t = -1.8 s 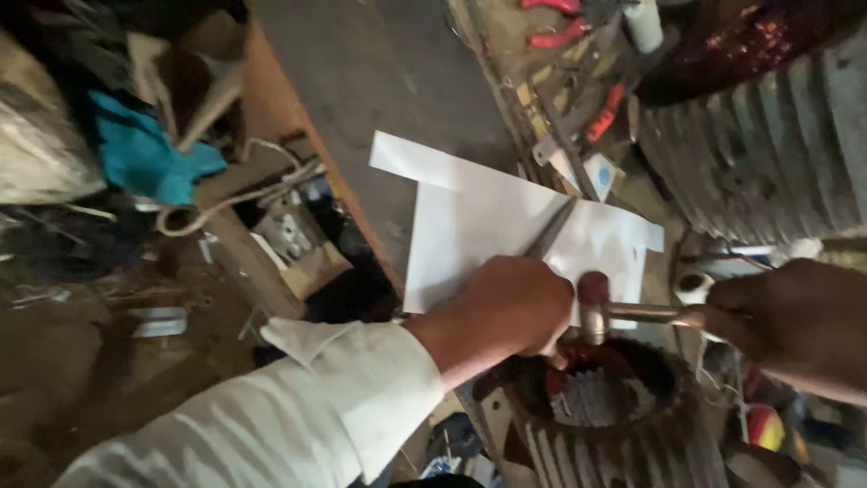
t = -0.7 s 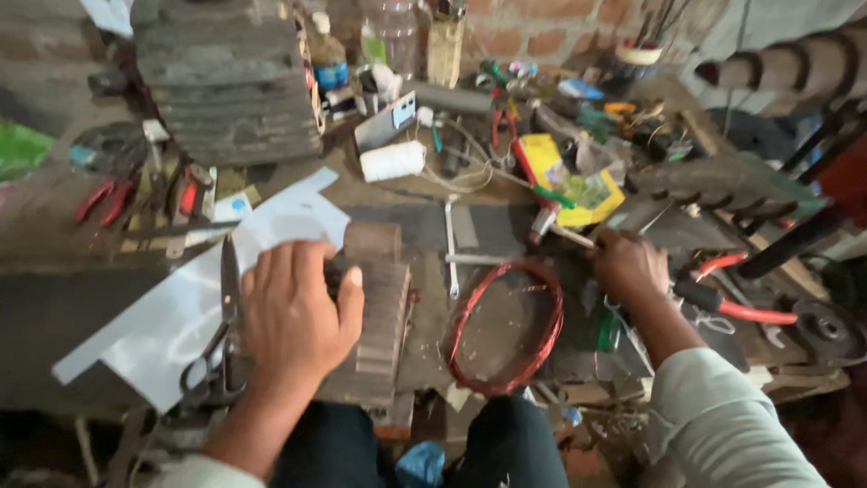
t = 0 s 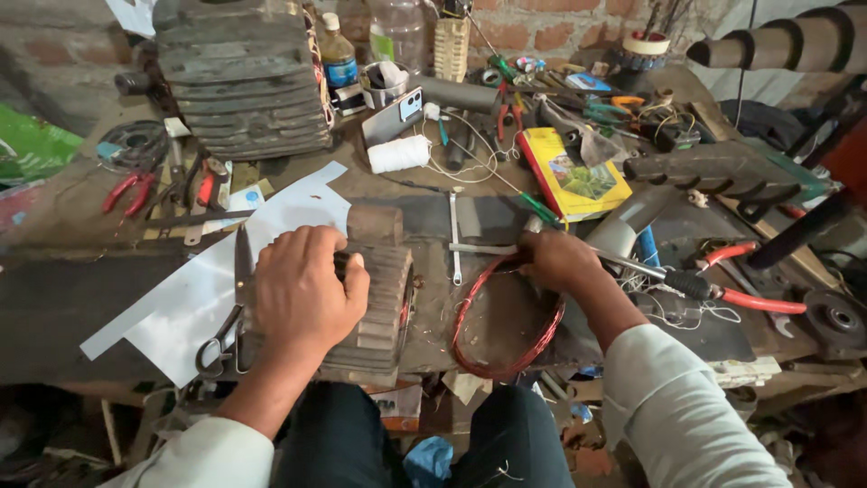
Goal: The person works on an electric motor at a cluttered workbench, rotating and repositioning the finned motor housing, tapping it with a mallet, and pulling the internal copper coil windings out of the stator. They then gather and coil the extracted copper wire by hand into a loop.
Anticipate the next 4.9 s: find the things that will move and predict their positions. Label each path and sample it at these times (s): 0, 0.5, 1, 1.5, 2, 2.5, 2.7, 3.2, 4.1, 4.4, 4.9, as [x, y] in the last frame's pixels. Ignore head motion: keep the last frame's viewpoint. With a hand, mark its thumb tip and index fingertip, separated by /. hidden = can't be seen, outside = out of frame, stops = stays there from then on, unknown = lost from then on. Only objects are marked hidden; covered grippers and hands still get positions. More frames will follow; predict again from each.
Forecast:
small finned motor housing: [355, 312] [355, 312] [324, 309] stops
loop of copper wire: [508, 316] [515, 333] [517, 380] [522, 431] [418, 412] [469, 390] [457, 398] [468, 394] [429, 422] [426, 415] [449, 393]
left hand: [356, 260]/[340, 247] [353, 255]/[338, 240] [585, 431]/[563, 384] [553, 456]/[545, 461] [342, 376]/[337, 436] [420, 298]/[423, 378] [381, 300]/[379, 365] [443, 383]/[439, 441] [408, 440]/[418, 356] [397, 411]/[414, 351] [396, 362]/[426, 361]
right hand: [522, 274]/[523, 252] [536, 271]/[543, 260] [542, 337]/[566, 340] [567, 359]/[588, 367] [626, 428]/[625, 407] outside/[418, 458] outside/[475, 468] [429, 487]/[524, 350] outside/[471, 373] [466, 462]/[483, 386] [492, 442]/[526, 367]

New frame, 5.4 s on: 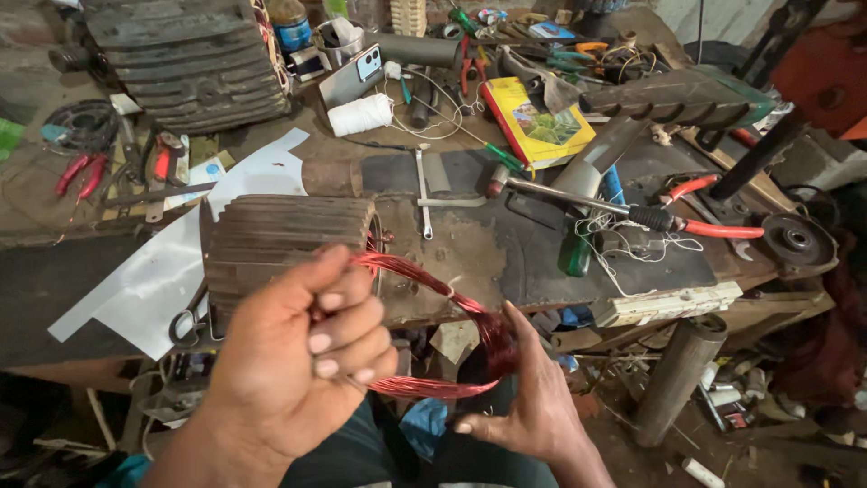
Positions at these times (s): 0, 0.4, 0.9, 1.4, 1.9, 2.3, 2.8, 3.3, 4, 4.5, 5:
loop of copper wire: [417, 325] [420, 295] [454, 307] [435, 325] [421, 313] [432, 319] [429, 338] [407, 349] [422, 355] [437, 331] [440, 343]
left hand: [328, 245]/[319, 307] [294, 220]/[282, 282] [375, 252]/[369, 306] [368, 256]/[372, 305] [327, 244]/[317, 291] [359, 246]/[346, 296] [365, 266]/[357, 320] [323, 276]/[304, 326] [387, 283]/[434, 316] [427, 365]/[425, 352] [412, 343]/[444, 348]
right hand: [458, 418]/[511, 304] [520, 448]/[524, 447] [447, 438]/[452, 375] [441, 435]/[430, 413] [571, 426]/[571, 424] [588, 422]/[581, 355] [377, 412]/[373, 391] [456, 429]/[454, 411] [427, 423]/[429, 411] [441, 403]/[429, 397] [431, 418]/[422, 379]

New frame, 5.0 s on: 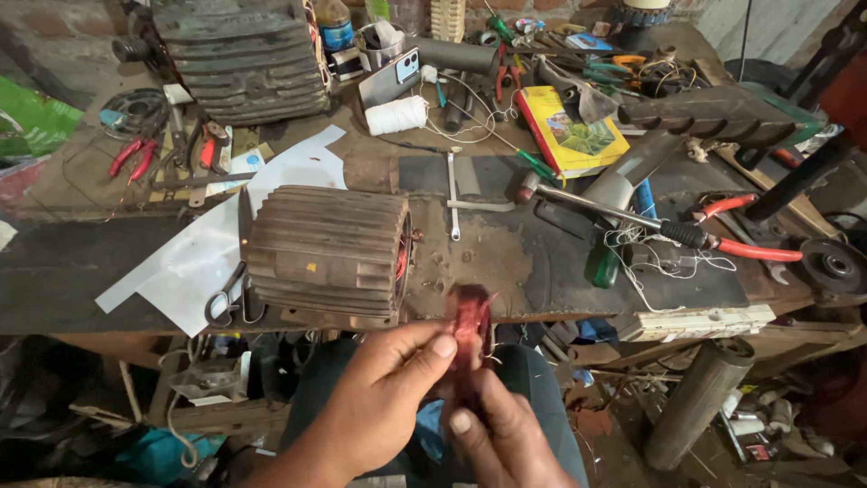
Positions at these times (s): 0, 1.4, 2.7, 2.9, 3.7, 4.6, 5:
loop of copper wire: [467, 342] [438, 380] [463, 337] [471, 346] [479, 342] [478, 322] [478, 326]
left hand: [442, 339]/[472, 347] [451, 395]/[461, 351] [403, 272]/[443, 309] [436, 280]/[474, 310] [481, 309]/[500, 314] [477, 344]/[499, 327] [462, 356]/[482, 343]
right hand: [454, 415]/[447, 377] [443, 387]/[462, 319] [483, 392]/[505, 327] [492, 424]/[509, 349] [485, 402]/[491, 376] [494, 380]/[494, 364] [497, 379]/[489, 364]

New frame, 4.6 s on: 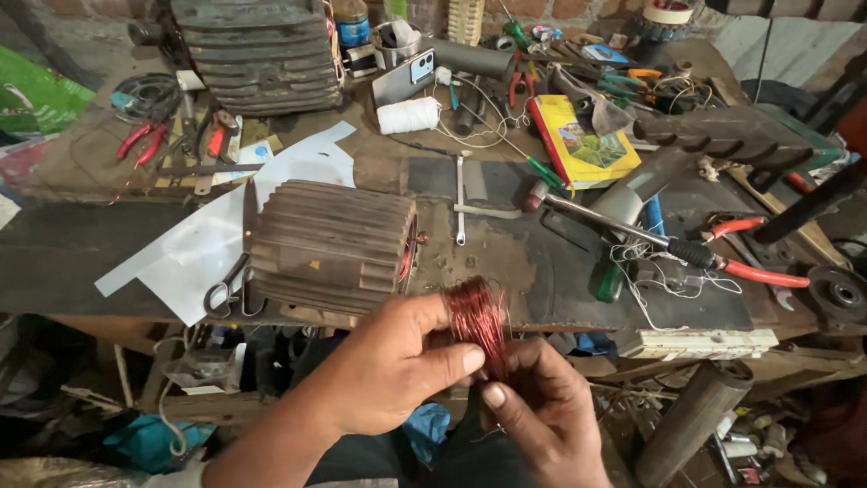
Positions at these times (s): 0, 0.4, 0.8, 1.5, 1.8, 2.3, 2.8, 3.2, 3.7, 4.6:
loop of copper wire: [480, 332] [479, 336] [481, 337] [476, 353] [461, 350] [476, 364] [466, 355] [461, 326] [449, 309] [423, 338]
left hand: [477, 356]/[500, 339] [462, 367]/[482, 354] [474, 368]/[492, 342] [449, 314]/[484, 331] [410, 287]/[429, 322] [434, 305]/[445, 334] [501, 390]/[485, 296] [471, 328]/[479, 305] [476, 300]/[471, 285] [401, 308]/[406, 290]
right hand: [491, 391]/[492, 375] [495, 391]/[488, 375] [493, 387]/[491, 373] [469, 399]/[479, 365] [462, 418]/[459, 396] [462, 443]/[468, 408] [445, 417]/[454, 407] [453, 398]/[451, 386] [455, 386]/[459, 378] [483, 384]/[495, 358]

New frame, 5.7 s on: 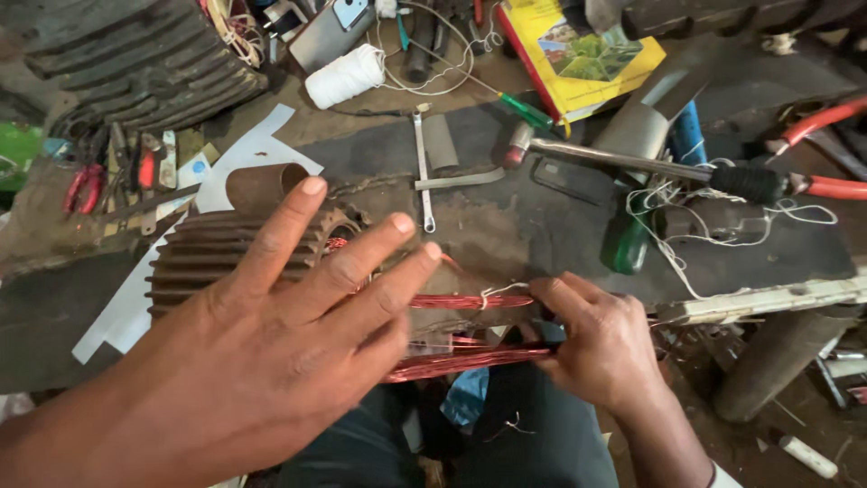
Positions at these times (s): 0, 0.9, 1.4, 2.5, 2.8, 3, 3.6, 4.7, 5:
loop of copper wire: [440, 332] [442, 440] [437, 445] [418, 461] [398, 487] [425, 476] [383, 476] [385, 456] [390, 458]
left hand: [354, 382]/[375, 318] outside/[327, 456] outside/[309, 484] outside outside/[331, 476] outside/[370, 442] outside [309, 426]/[328, 471] [305, 442]/[330, 477]
right hand: [526, 327]/[533, 292] [538, 433]/[539, 380] [525, 438]/[531, 383] outside outside outside outside outside/[440, 477] outside/[417, 483]

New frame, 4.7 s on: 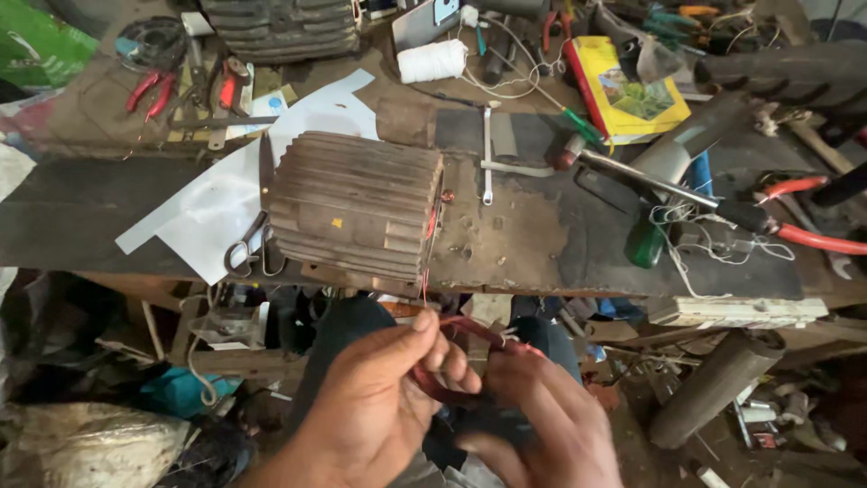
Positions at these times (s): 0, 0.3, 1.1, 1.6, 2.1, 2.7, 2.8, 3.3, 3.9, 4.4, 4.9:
loop of copper wire: [467, 355] [472, 358] [506, 336] [514, 303] [494, 309] [468, 324] [478, 318] [506, 298] [517, 289] [509, 312] [494, 319]
left hand: [416, 317]/[434, 351] [424, 321]/[446, 349] [465, 328]/[467, 373] [482, 290]/[481, 335] [454, 293]/[466, 328] [462, 317]/[481, 340] [470, 322]/[486, 339] [505, 321]/[519, 301] [526, 308]/[530, 297] [520, 325]/[523, 310] [507, 324]/[512, 316]
right hand: [472, 441]/[502, 384] [466, 416]/[474, 392] [467, 382]/[468, 375] [482, 358]/[486, 351] [473, 369]/[479, 361] [463, 411]/[463, 370] [468, 406]/[460, 380] [522, 320]/[526, 309] [536, 295]/[540, 297] [530, 303]/[534, 310] [567, 303]/[565, 301]

